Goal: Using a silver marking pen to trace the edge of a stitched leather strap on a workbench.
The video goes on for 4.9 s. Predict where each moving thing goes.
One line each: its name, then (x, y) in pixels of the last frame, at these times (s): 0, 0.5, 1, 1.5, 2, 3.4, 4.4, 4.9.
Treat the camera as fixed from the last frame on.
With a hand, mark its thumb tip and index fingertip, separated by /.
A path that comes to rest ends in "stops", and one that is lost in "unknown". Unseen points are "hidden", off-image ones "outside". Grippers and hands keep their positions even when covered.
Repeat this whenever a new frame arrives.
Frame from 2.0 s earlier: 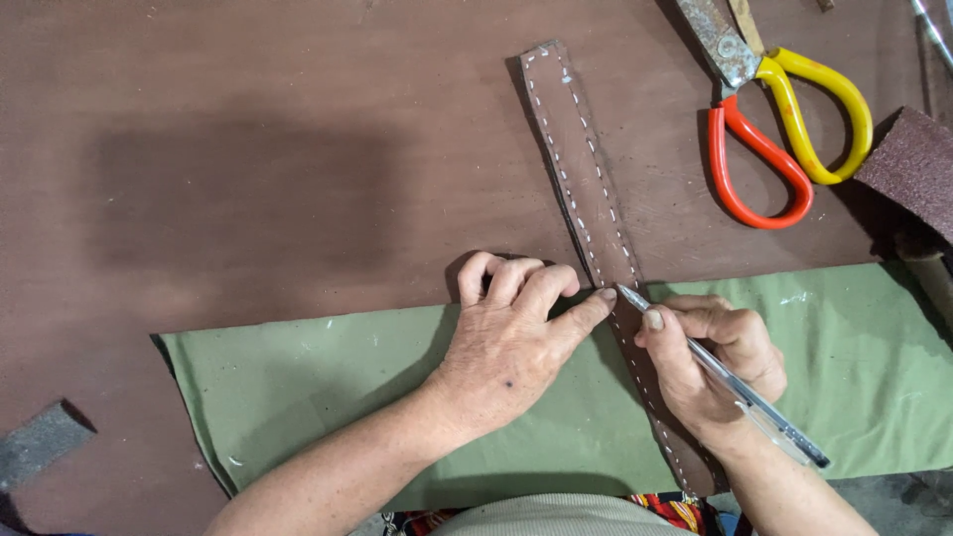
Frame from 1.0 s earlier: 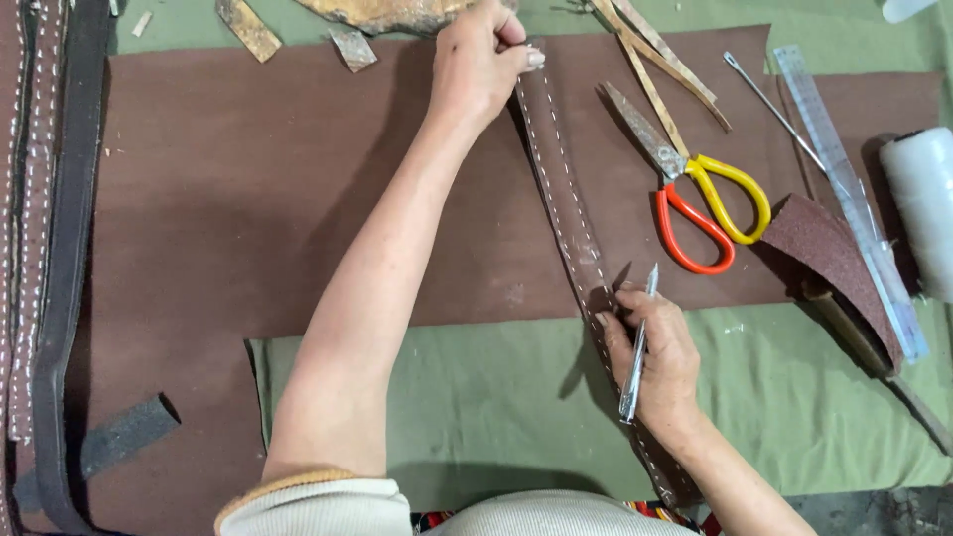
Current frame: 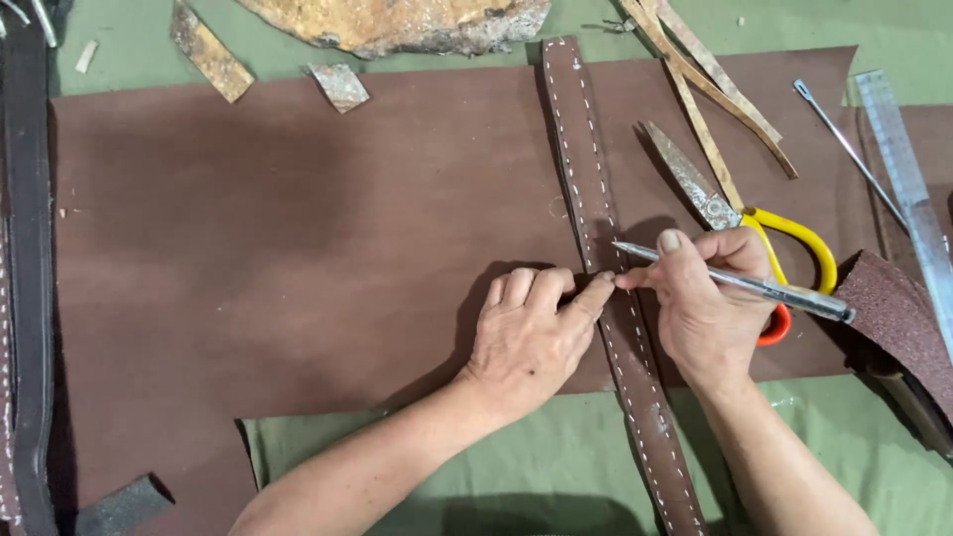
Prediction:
silver marking pen: (736, 280) (720, 294) (738, 281) (735, 292) (663, 364) (666, 353) stops
right hand: (671, 234)/(688, 260) (651, 236)/(673, 267) (678, 231)/(691, 260) (677, 239)/(689, 276) (619, 303)/(630, 315) (618, 295)/(628, 304) stops

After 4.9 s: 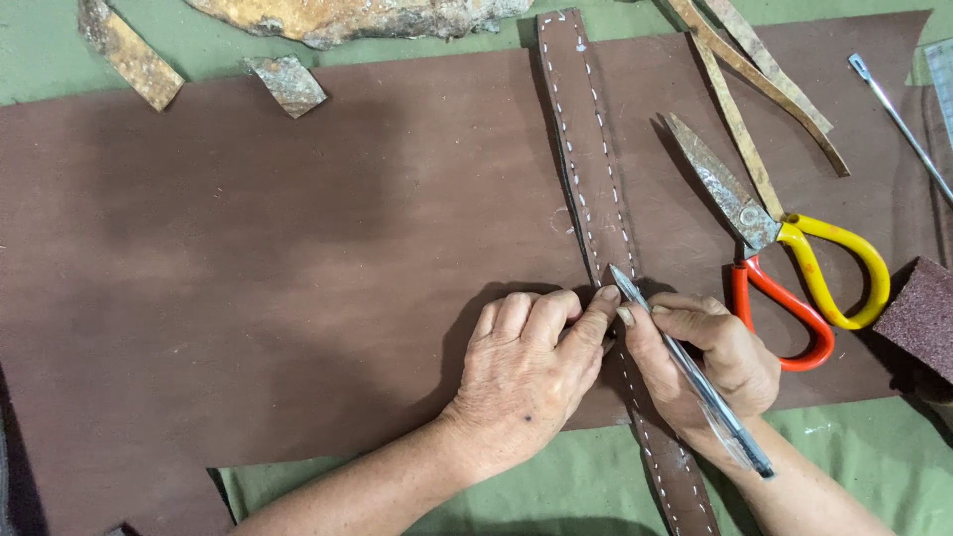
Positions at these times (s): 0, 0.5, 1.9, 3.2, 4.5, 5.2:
silver marking pen: (691, 371) (693, 370) (696, 367) (705, 367) (711, 366) (718, 370)
right hand: (632, 303)/(644, 312) (634, 302)/(660, 312) (635, 301)/(652, 303) (645, 300)/(674, 311) (648, 301)/(679, 313) (657, 304)/(682, 321)

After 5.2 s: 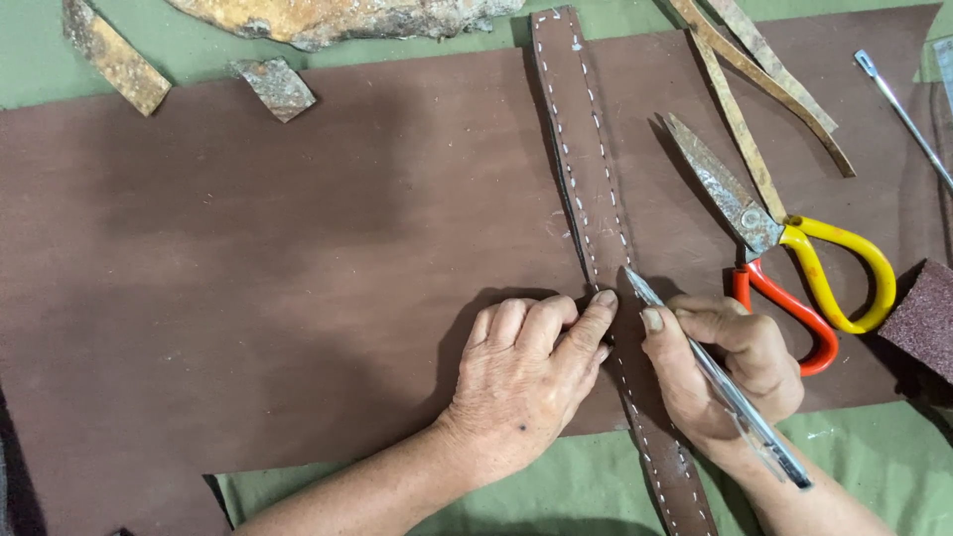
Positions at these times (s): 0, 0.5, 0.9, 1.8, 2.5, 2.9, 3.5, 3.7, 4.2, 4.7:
silver marking pen: (716, 377) (710, 371) (712, 378) (719, 417) (729, 428) (720, 419) (717, 417) (717, 416) (712, 413) (711, 411)
left hand: (603, 343)/(608, 297) (602, 343)/(607, 297) (601, 342)/(607, 297) (590, 341)/(621, 319) (584, 348)/(616, 331) stops
right hand: (655, 308)/(681, 326) (649, 305)/(679, 324) (653, 305)/(683, 321) (654, 352)/(693, 366) (656, 352)/(704, 368) (652, 346)/(683, 364) (650, 343)/(687, 358) (650, 340)/(675, 358) (643, 336)/(677, 353) (643, 335)/(682, 355)

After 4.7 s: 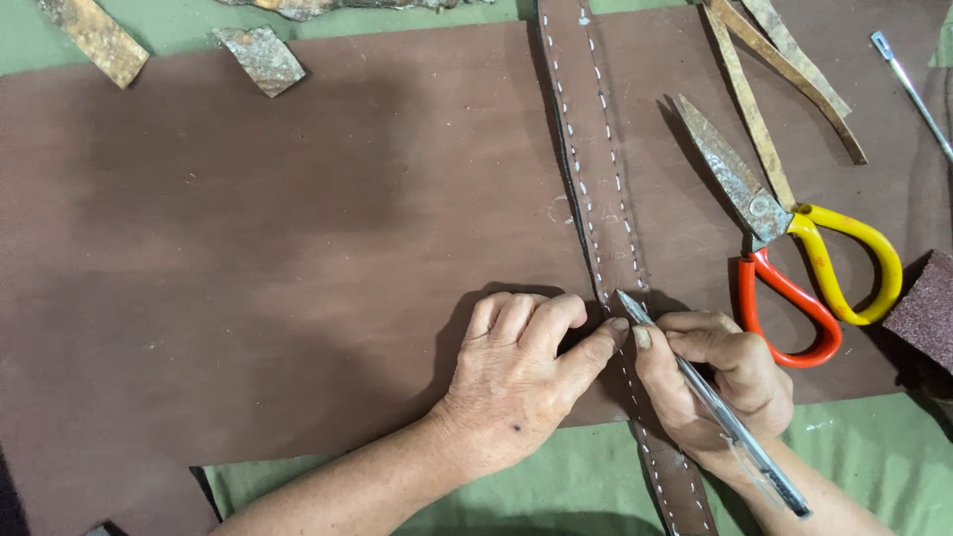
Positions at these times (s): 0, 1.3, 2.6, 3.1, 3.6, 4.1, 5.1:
silver marking pen: (713, 404) (716, 402) (724, 398) (728, 398) (728, 399) (728, 399) (734, 406)
right hand: (645, 326)/(684, 347) (651, 321)/(663, 343) (660, 320)/(692, 342) (663, 324)/(700, 345) (663, 322)/(685, 344) (663, 323)/(701, 345) (665, 328)/(700, 348)

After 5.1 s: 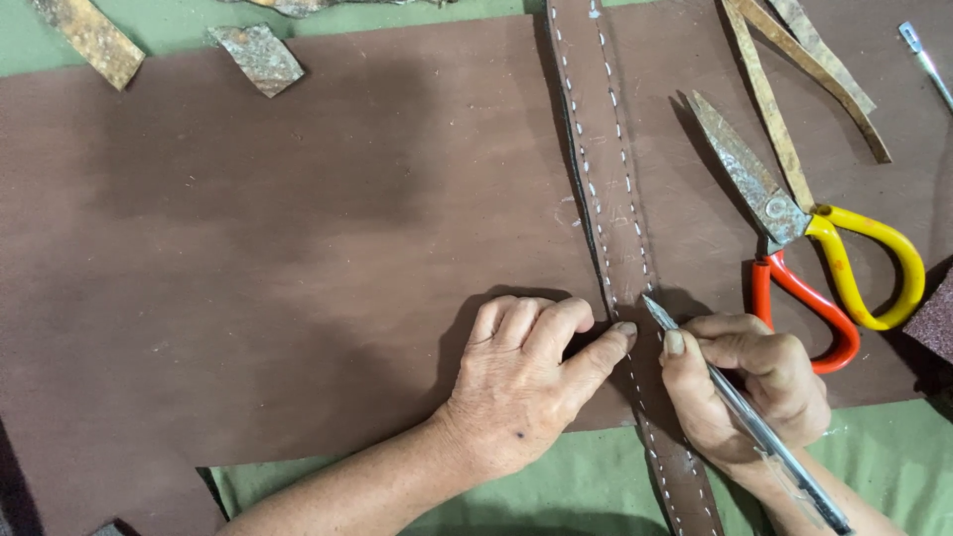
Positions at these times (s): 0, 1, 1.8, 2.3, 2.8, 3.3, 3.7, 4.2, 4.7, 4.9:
silver marking pen: (746, 414) (740, 449) (736, 458) (734, 454) (733, 453) stops
left hand: (594, 339)/(625, 331) (599, 350)/(631, 349) (591, 348)/(625, 363) (594, 345)/(622, 361) (595, 344)/(626, 359) stops
right hand: (675, 333)/(711, 354) (669, 368)/(715, 388) (672, 390)/(712, 405) (670, 386)/(710, 402) (670, 385)/(709, 402) (668, 382)/(704, 400) (667, 384)/(706, 401) (663, 374)/(699, 395) (661, 368)/(669, 394) (664, 372)/(686, 394)

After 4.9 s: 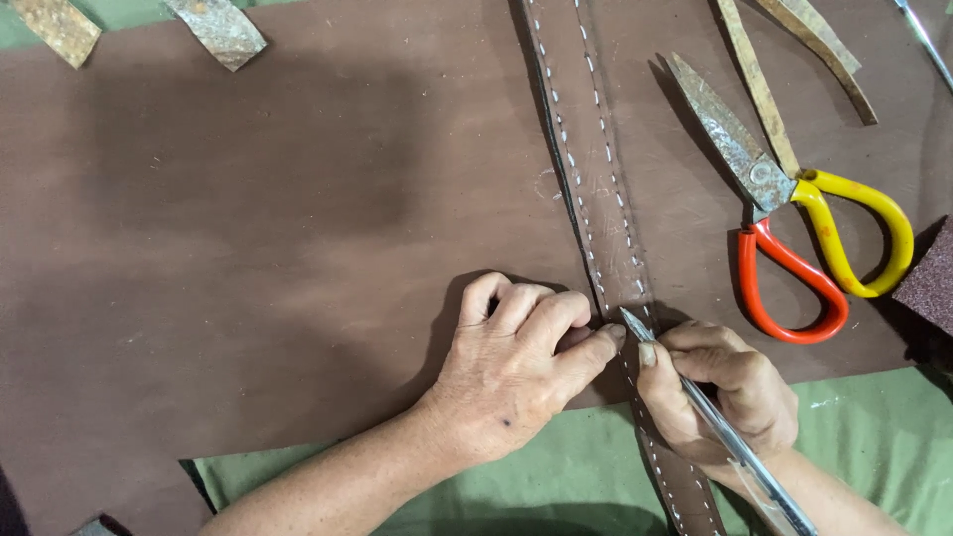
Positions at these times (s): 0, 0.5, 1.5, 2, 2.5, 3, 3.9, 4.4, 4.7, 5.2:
silver marking pen: (716, 421) (720, 421) (729, 418) (734, 418) (738, 420) (739, 420) (727, 441) (721, 461) stops
left hand: (580, 320)/(614, 330) (575, 315)/(612, 330) (577, 316)/(616, 330) (578, 316)/(614, 331) (580, 321)/(613, 332) (579, 318)/(614, 329) (579, 363)/(620, 355) (593, 392)/(628, 379) stops
right hand: (651, 347)/(673, 369) (654, 343)/(674, 367) (661, 340)/(667, 358) (666, 339)/(671, 355) (671, 345)/(708, 360) (670, 341)/(708, 358) (669, 359)/(711, 381) (660, 381)/(694, 401) (661, 377)/(694, 400) (660, 372)/(694, 396)

